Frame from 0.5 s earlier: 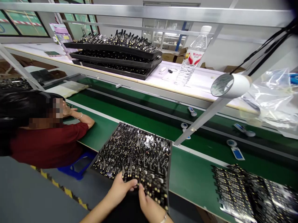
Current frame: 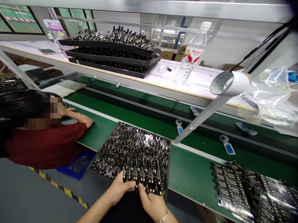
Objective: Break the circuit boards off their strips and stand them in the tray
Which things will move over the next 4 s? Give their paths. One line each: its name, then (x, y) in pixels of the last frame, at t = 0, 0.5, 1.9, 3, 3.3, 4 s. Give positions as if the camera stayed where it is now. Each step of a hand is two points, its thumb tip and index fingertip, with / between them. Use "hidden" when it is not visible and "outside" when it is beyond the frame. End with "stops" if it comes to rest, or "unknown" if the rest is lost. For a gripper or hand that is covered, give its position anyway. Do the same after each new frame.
short black circuit board strip: (142, 178) (138, 178) (132, 157) (91, 164) (97, 161) (96, 162)
left hand: (136, 183)/(134, 173) (132, 181)/(133, 172) (133, 163)/(131, 153) (97, 169)/(93, 164) (101, 166)/(98, 158) (99, 166)/(93, 161)
right hand: (139, 187)/(136, 190) (138, 187)/(138, 184) (136, 163)/(138, 173) (151, 193)/(155, 199) (150, 193)/(155, 201) (150, 193)/(154, 203)

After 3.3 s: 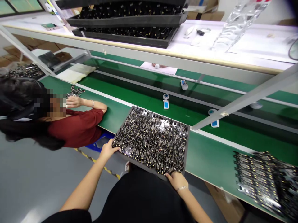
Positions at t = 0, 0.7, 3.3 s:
black tray full of circuit boards: (153, 141) (152, 140) (165, 148)
left hand: (120, 147)/(116, 140) (118, 148)/(112, 143) (133, 157)/(131, 157)
right hand: (167, 173)/(171, 180) (166, 173)/(171, 181) (183, 175)/(181, 173)

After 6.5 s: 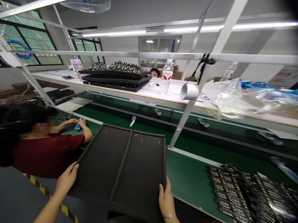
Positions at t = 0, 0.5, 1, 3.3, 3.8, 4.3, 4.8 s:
black two-compartment foam tray: (122, 170) (131, 157) (131, 154) hidden hidden (138, 160) (132, 156)
small black circuit board piece: hidden hidden hidden hidden (143, 199) (139, 221) (142, 203)
left hand: (78, 164)/(78, 161) (111, 153)/(109, 145) (125, 152)/(125, 145) unknown
right hand: (163, 184)/(167, 176) (158, 173)/(162, 166) (142, 171)/(148, 157) unknown

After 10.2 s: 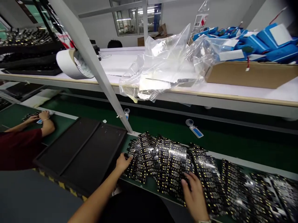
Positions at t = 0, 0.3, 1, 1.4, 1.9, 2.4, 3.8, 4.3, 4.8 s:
stack of black circuit board strips: (141, 158) (144, 157) (141, 160) (142, 159) (104, 162) (96, 154) stops
stack of black circuit board strips: hidden hidden hidden hidden (139, 156) (134, 158) (141, 161) (137, 168) (140, 168)
left hand: (131, 156)/(125, 153) (132, 153)/(129, 156) (131, 155)/(132, 156) (133, 157)/(133, 153) (91, 159)/(94, 155) (96, 150)/(96, 145) (138, 159)/(137, 160) (133, 163)/(133, 159) (135, 164)/(135, 159)
right hand: (184, 181)/(184, 173) (155, 171)/(158, 161) (153, 161)/(158, 162) (149, 161)/(157, 160) (115, 165)/(120, 160) (125, 172)/(127, 163) (142, 148)/(148, 142) (140, 158)/(142, 154) (141, 159)/(143, 158)

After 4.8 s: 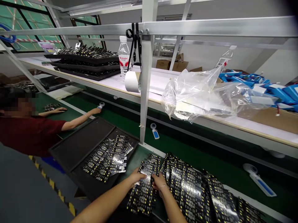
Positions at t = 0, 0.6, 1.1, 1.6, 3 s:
stack of black circuit board strips: (145, 184) (122, 160) (108, 154) (107, 151) (107, 151)
stack of black circuit board strips: (183, 185) (183, 185) (183, 185) (182, 188) (126, 168)
left hand: (148, 177)/(147, 172) (124, 155)/(125, 149) (131, 152)/(129, 146) (177, 192)/(171, 179) (120, 165)/(122, 160)
right hand: (153, 173)/(154, 173) (145, 169)/(147, 162) (181, 206)/(182, 199) (185, 203)/(196, 197) (137, 172)/(141, 159)

